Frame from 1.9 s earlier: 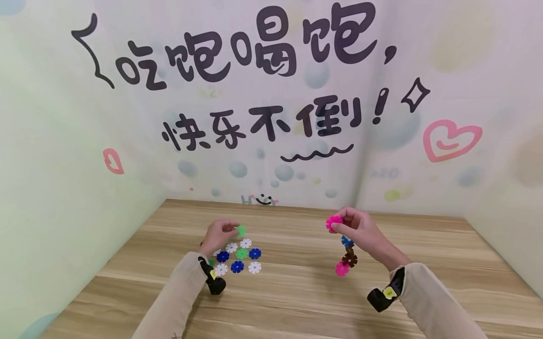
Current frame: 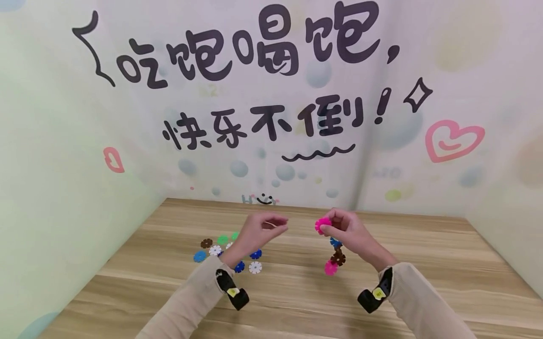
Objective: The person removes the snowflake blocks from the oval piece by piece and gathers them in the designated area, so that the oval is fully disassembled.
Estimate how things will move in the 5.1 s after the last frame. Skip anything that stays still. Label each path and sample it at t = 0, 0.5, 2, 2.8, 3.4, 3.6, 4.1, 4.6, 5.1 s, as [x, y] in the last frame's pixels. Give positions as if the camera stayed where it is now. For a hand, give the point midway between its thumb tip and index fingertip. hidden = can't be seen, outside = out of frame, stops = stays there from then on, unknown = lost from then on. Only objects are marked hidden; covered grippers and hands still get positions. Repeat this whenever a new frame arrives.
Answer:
pink snowflake block: [323, 226] [319, 231] [310, 224] [274, 214] [248, 226] [232, 233] [201, 257] [195, 265] [194, 267]
yellow snowflake block: hidden hidden [320, 226] [341, 223] [338, 227] [336, 229] stops
light blue snowflake block: [336, 242] [333, 247] [334, 224] [357, 221] [353, 225] [351, 227] stops
brown snowflake block: [339, 259] [338, 261] [343, 245] hidden hidden hidden [359, 250] stops
pink snowflake block: [331, 267] [331, 270] [347, 255] [371, 251] [367, 256] [364, 258] stops
left hand: [286, 224] [312, 235] [309, 224] [277, 214] [250, 225] [234, 234] [205, 256] [196, 262] [196, 264]
right hand: [320, 227] [315, 232] [319, 227] [341, 225] [338, 229] [336, 231] stops

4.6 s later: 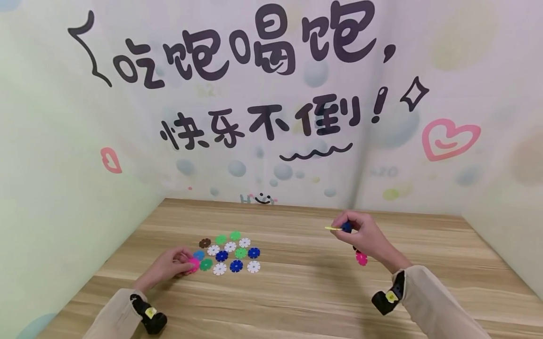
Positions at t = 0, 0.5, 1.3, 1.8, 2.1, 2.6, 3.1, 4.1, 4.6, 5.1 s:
yellow snowflake block: [333, 228] [331, 228] [327, 228] [319, 230] [313, 232] [311, 235] [303, 227] [309, 233] [268, 226] [260, 224]
light blue snowflake block: [347, 227] [346, 226] [341, 227] [333, 227] [327, 229] [323, 232] [314, 225] [319, 228] [348, 221] [339, 227]
brown snowflake block: [356, 249] [355, 248] [350, 248] [343, 249] [338, 252] [334, 253] [329, 244] [335, 245] [365, 238] [355, 243]
pink snowflake block: [361, 258] [360, 257] [355, 258] [348, 258] [343, 262] [340, 264] [334, 253] [341, 254] [370, 248] [359, 254]
left hand: [195, 262] [194, 264] [217, 246] [278, 232] [299, 232] [304, 234] [297, 228] [305, 232] [269, 227] [259, 225]
right hand: [332, 231] [331, 230] [327, 230] [319, 232] [313, 234] [309, 236] [312, 226] [316, 228] [343, 220] [337, 227]

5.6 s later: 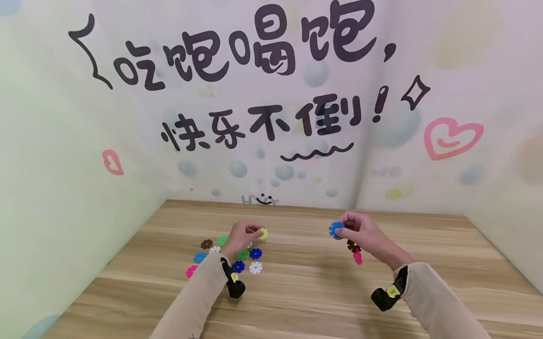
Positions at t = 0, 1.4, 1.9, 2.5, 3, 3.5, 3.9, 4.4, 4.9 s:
light blue snowflake block: [337, 231] [332, 233] [325, 235] [323, 236] [315, 229] [309, 225] [309, 230] [309, 233] [271, 228]
brown snowflake block: hidden hidden hidden hidden [327, 228] [322, 225] [323, 229] [323, 232] [358, 222]
brown snowflake block: [353, 246] [348, 247] [342, 249] [340, 251] [338, 232] [333, 226] [336, 227] [336, 229] [374, 223]
pink snowflake block: [357, 256] [352, 257] [347, 260] [345, 260] [342, 249] hidden hidden hidden [384, 224]
left hand: [263, 231] [267, 224] [301, 228] [318, 237] [310, 231] [305, 228] [306, 228] [307, 232] [271, 226]
right hand: [335, 230] [329, 232] [323, 234] [320, 236] [320, 230] [318, 228] [319, 231] [321, 235] [360, 227]

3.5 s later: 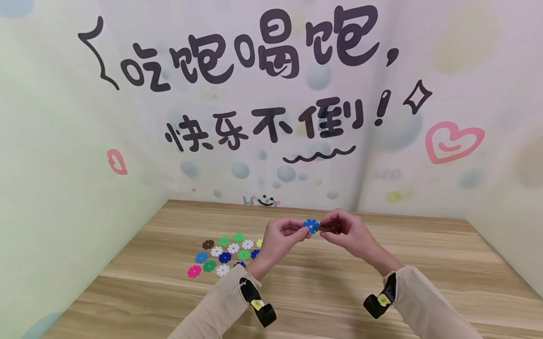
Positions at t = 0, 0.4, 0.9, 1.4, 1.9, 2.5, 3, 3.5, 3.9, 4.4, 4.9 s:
light blue snowflake block: [311, 226] [311, 231] [311, 234] [273, 228] [275, 243] [272, 253] [271, 258] stops
brown snowflake block: [324, 226] [325, 231] [325, 233] [359, 224] [350, 230] [344, 233] [341, 234] [340, 236] [334, 238] [325, 241] [318, 243]
brown snowflake block: [335, 227] [338, 229] [338, 230] [376, 225] [366, 231] [360, 233] [356, 233] [356, 235] [350, 236] [340, 238] [331, 240]
pink snowflake block: hidden hidden hidden [385, 226] [375, 232] [369, 234] [366, 234] [364, 236] [359, 236] [348, 238] [340, 240]
left hand: [307, 229] [308, 229] [310, 233] [273, 226] [274, 241] [272, 249] [271, 253] [272, 253] [284, 245] [307, 240] [313, 243]
right hand: [320, 230] [321, 232] [323, 236] [362, 229] [353, 234] [346, 237] [343, 238] [341, 239] [336, 240] [326, 242] [318, 245]

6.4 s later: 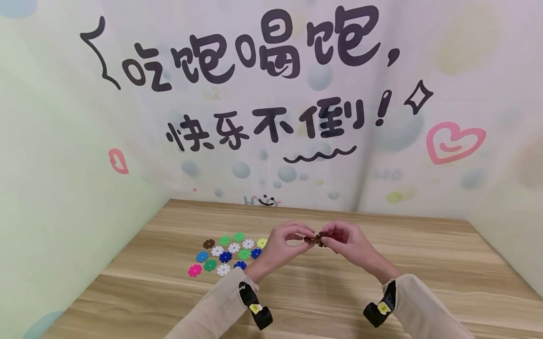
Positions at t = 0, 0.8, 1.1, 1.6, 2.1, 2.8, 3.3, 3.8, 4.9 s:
brown snowflake block: [311, 239] [271, 228] [276, 233] [275, 257] [273, 268] [271, 274] stops
brown snowflake block: [322, 239] [358, 233] [346, 232] [338, 239] [334, 241] [332, 243] [326, 244] [320, 245] [307, 227]
pink snowflake block: hidden [368, 245] [355, 244] [349, 250] [344, 252] [343, 254] [337, 255] [332, 255] [320, 232]
left hand: [313, 239] [274, 228] [278, 233] [276, 256] [273, 267] [272, 271] [285, 251] [311, 244] [302, 230]
right hand: [321, 237] [355, 230] [345, 232] [338, 238] [333, 240] [331, 242] [325, 244] [319, 243] [319, 235]

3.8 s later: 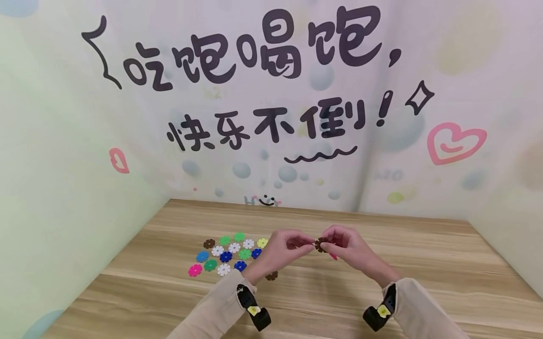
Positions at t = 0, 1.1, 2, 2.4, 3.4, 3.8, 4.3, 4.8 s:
brown snowflake block: [321, 245] [308, 227] [311, 233] [276, 222] [249, 280] [248, 283] [248, 284] hidden
pink snowflake block: [333, 255] [320, 233] [323, 233] [358, 227] [347, 236] [346, 237] [339, 239] [325, 247]
left hand: [312, 244] [303, 231] [310, 234] [278, 224] [250, 277] [250, 279] [264, 263] [308, 247]
right hand: [319, 244] [320, 235] [321, 235] [356, 229] [344, 239] [344, 239] [336, 241] [322, 247]

